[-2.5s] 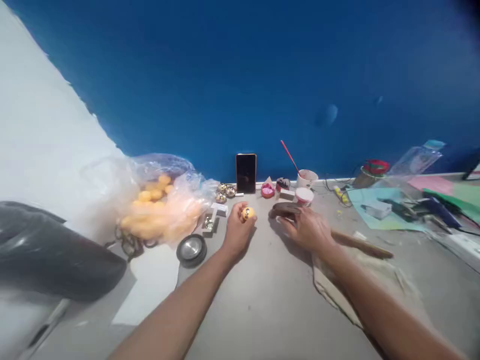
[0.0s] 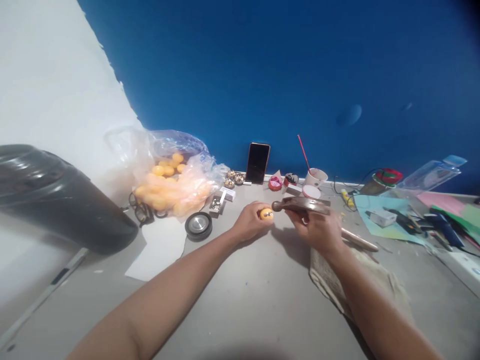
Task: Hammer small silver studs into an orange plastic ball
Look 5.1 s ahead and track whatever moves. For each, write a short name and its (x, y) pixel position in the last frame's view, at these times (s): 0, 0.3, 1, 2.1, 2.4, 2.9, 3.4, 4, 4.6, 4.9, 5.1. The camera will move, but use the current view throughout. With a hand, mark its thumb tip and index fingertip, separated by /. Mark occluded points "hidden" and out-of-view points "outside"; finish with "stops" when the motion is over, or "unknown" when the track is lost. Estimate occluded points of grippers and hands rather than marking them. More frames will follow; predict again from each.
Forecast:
orange plastic ball: (266, 213) (266, 216) (259, 203) (266, 212) (267, 214) (268, 214) (257, 211) (252, 206) (254, 208) (256, 204) (261, 201)
left hand: (272, 223)/(276, 216) (272, 223)/(272, 223) (266, 208)/(266, 199) unknown
right hand: (285, 211)/(293, 211) (284, 213)/(290, 211) (294, 212)/(290, 210) (216, 199)/(218, 202) (215, 201)/(215, 201) (214, 202)/(214, 201) (249, 189)/(247, 193) (267, 204)/(267, 207) (266, 202)/(261, 202) (269, 198)/(268, 199) (273, 194)/(272, 194)

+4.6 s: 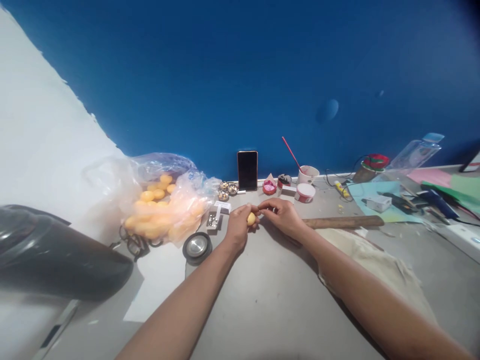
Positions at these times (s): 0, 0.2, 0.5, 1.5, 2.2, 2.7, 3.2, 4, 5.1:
orange plastic ball: (252, 218) (253, 213) (258, 209) stops
left hand: (254, 203)/(258, 211) (254, 208)/(255, 202) (260, 206)/(258, 201) (259, 205)/(259, 200) stops
right hand: (263, 209)/(258, 209) (265, 205)/(265, 206) (269, 200)/(268, 199) (262, 207)/(264, 209) (262, 207)/(263, 209) (262, 208)/(264, 210) (262, 207)/(264, 210) (262, 210)/(263, 211) (262, 205)/(266, 210)

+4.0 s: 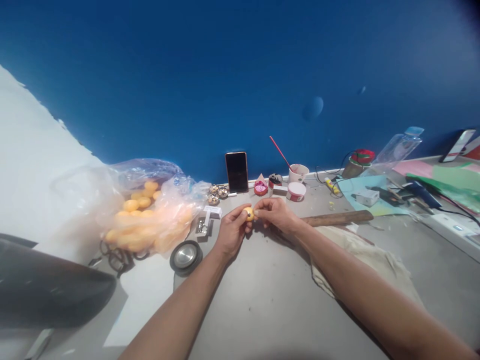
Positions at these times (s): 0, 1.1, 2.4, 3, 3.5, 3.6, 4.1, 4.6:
left hand: (250, 210)/(251, 205) (249, 210)/(252, 206) (242, 209)/(241, 200) (253, 215)/(245, 203) (254, 221)/(249, 208) (255, 222)/(250, 209) (259, 228)/(263, 216) (259, 229)/(265, 218)
right hand: (252, 213)/(254, 215) (253, 209)/(257, 213) (261, 209)/(261, 211) (286, 228)/(284, 224) (288, 226)/(282, 221) (286, 223)/(280, 218) (284, 227)/(278, 223) (284, 229)/(277, 224)

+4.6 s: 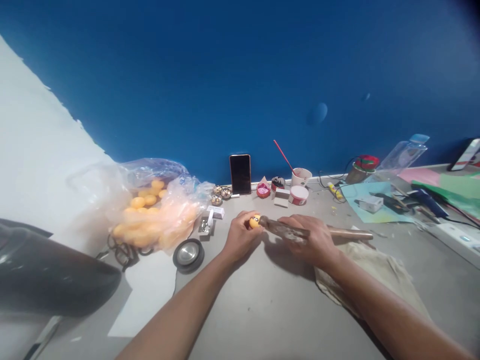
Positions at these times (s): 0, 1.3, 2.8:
left hand: (261, 230)/(267, 219) (261, 228)/(263, 216) (249, 218)/(247, 215)

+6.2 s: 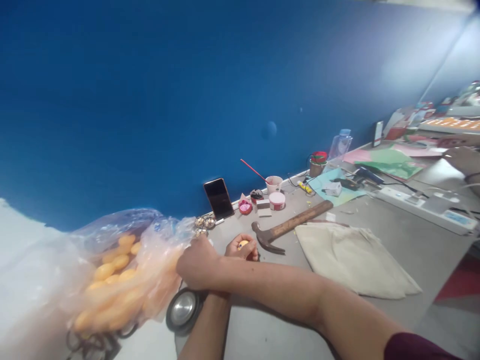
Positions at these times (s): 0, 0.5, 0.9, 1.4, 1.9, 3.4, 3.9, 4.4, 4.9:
orange plastic ball: (244, 244) (243, 245) (240, 247) (237, 249) hidden (234, 231) stops
small silver stud: hidden hidden hidden (246, 241) hidden (239, 226) stops
left hand: (261, 241)/(252, 243) (259, 241)/(251, 244) (246, 241)/(240, 236) (240, 234)/(240, 241) (237, 233)/(238, 240) (238, 232)/(231, 225) stops
right hand: (191, 271)/(193, 273) (176, 268)/(178, 264) (222, 256)/(222, 256) (251, 231)/(252, 237) (216, 246)/(223, 252) (239, 230)/(241, 230) stops

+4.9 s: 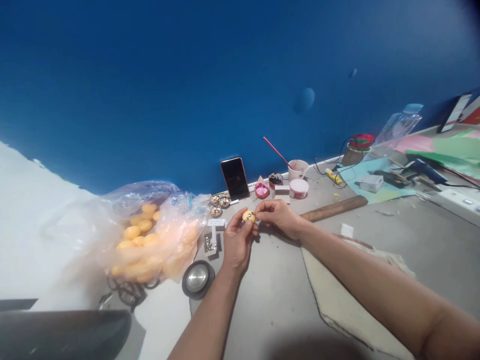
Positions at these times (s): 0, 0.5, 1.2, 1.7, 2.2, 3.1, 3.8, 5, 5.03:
wooden-handled claw hammer: (317, 214) (317, 214) (317, 214) (317, 214) (317, 214) (317, 214) (317, 214) (307, 207) (309, 207)
right hand: (254, 217)/(255, 216) (254, 217)/(255, 216) (252, 218)/(256, 219) (254, 218)/(260, 215) (256, 211)/(261, 213) (253, 220)/(258, 219) (251, 217)/(256, 216) (268, 208)/(266, 205) (266, 209)/(264, 206)

